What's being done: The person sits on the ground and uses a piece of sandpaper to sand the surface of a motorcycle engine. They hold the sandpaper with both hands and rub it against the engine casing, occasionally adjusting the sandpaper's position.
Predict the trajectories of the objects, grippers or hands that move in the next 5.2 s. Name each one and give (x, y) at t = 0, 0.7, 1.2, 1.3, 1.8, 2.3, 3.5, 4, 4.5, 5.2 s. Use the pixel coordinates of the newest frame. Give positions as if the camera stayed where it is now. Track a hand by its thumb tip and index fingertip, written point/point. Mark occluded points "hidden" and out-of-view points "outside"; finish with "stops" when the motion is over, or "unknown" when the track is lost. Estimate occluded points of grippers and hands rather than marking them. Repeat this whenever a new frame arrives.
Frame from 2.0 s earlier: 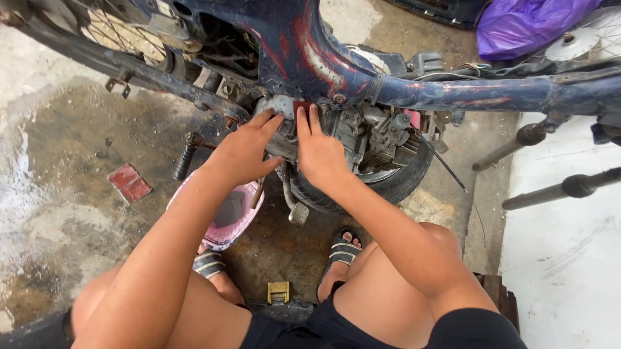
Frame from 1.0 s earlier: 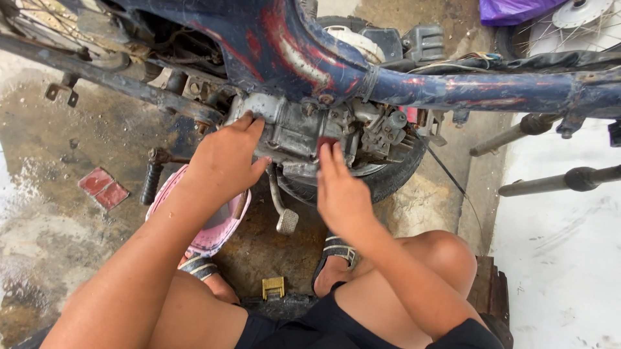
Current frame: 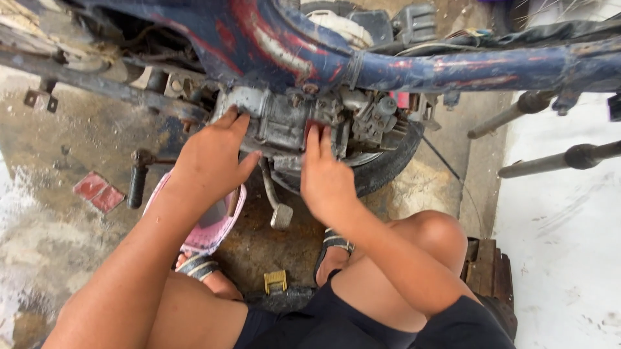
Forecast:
folded reddish-brown sandpaper: (313, 130) (323, 145) (328, 162) (326, 164) (322, 162) (322, 160) (314, 159) (309, 162) (312, 160) hidden
left hand: (255, 153)/(244, 118) (252, 154)/(245, 119) (257, 176)/(251, 133) (258, 181)/(250, 137) (275, 128)/(247, 84) (260, 134)/(253, 101) (264, 134)/(264, 103) stops
right hand: (308, 164)/(313, 129) (339, 171)/(324, 149) (339, 182)/(324, 163) (342, 184)/(326, 169) (332, 174)/(319, 155) (330, 173)/(317, 153) (321, 164)/(308, 151) (316, 171)/(305, 154) (324, 169)/(310, 149) (329, 162)/(313, 138)

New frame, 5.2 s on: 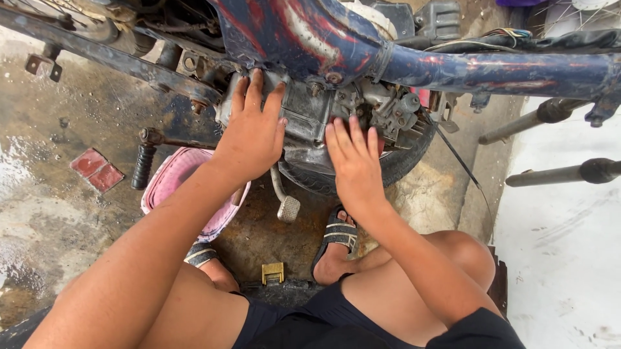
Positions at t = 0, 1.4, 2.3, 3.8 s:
folded reddish-brown sandpaper: hidden (345, 127) (354, 134) (326, 149)
right hand: (341, 155)/(328, 129) (356, 146)/(346, 125) (336, 144)/(328, 124) (331, 128)/(334, 137)

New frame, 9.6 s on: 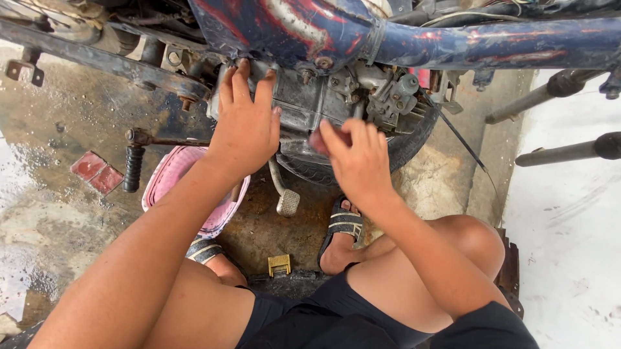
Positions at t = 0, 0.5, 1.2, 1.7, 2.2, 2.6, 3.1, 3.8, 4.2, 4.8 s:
folded reddish-brown sandpaper: (324, 141) (337, 136) (342, 137) (339, 133) (342, 133) (330, 128) (345, 132) (344, 135) (332, 130) (332, 127)
right hand: (333, 141)/(325, 123) (346, 137)/(334, 120) (349, 140)/(337, 126) (337, 141)/(332, 122) (347, 137)/(337, 125) (337, 130)/(327, 119) (353, 134)/(340, 122) (350, 136)/(340, 127) (336, 130)/(327, 122) (335, 128)/(327, 122)

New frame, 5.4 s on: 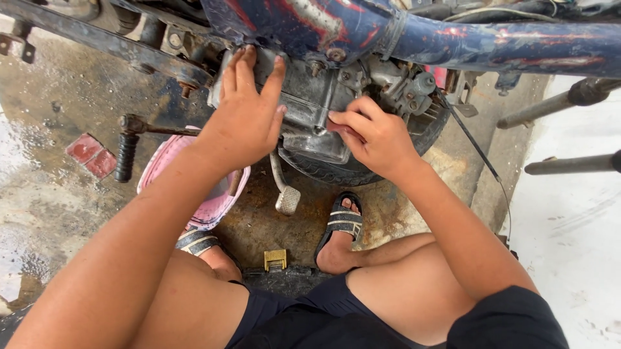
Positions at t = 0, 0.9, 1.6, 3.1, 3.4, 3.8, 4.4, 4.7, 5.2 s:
folded reddish-brown sandpaper: (338, 124) (346, 128) (338, 124) (364, 119) (364, 132) (343, 157) (332, 167) (326, 156) (331, 154)
left hand: (283, 108)/(281, 60) (280, 103)/(279, 56) (282, 106)/(283, 57) (278, 104)/(279, 59) (290, 104)/(282, 72) (337, 144)/(342, 125) (334, 122)/(340, 120) (329, 116)/(326, 122) (328, 133)/(330, 122)
right hand: (345, 125)/(333, 118) (353, 127)/(342, 120) (343, 123)/(335, 118) (358, 111)/(358, 118) (359, 108)/(352, 122) (355, 132)/(334, 124) (331, 183)/(324, 130) (328, 185)/(315, 141) (321, 177)/(320, 153)

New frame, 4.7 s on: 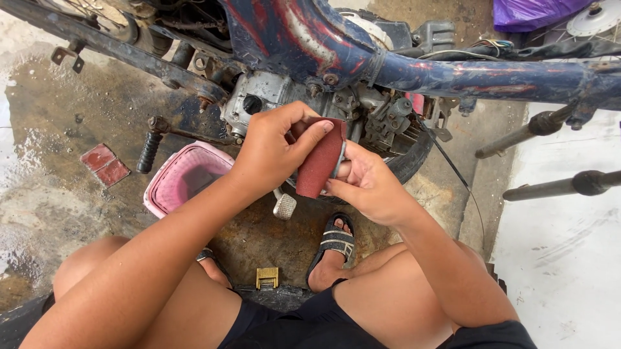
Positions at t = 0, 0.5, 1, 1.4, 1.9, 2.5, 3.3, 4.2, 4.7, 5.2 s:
folded reddish-brown sandpaper: (320, 157) (325, 158) (356, 121) (350, 133) (365, 162) (374, 156) (355, 151) (344, 129) (346, 127) (344, 149)
left hand: (324, 122)/(321, 128) (322, 138)/(325, 129) (316, 113)/(313, 102) (305, 116)/(307, 96) (337, 145)/(353, 138) (353, 165)/(364, 178) (285, 124)/(285, 118) (269, 95)/(260, 81) (275, 96)/(266, 76) (276, 95)/(266, 74)
right hand: (321, 183)/(312, 145) (315, 179)/(315, 159) (351, 133)/(350, 114) (347, 147)/(350, 121) (361, 155)/(354, 149) (377, 138)/(368, 130) (347, 130)/(353, 137) (330, 127)/(333, 124) (330, 127)/(335, 133) (334, 126)/(336, 132)

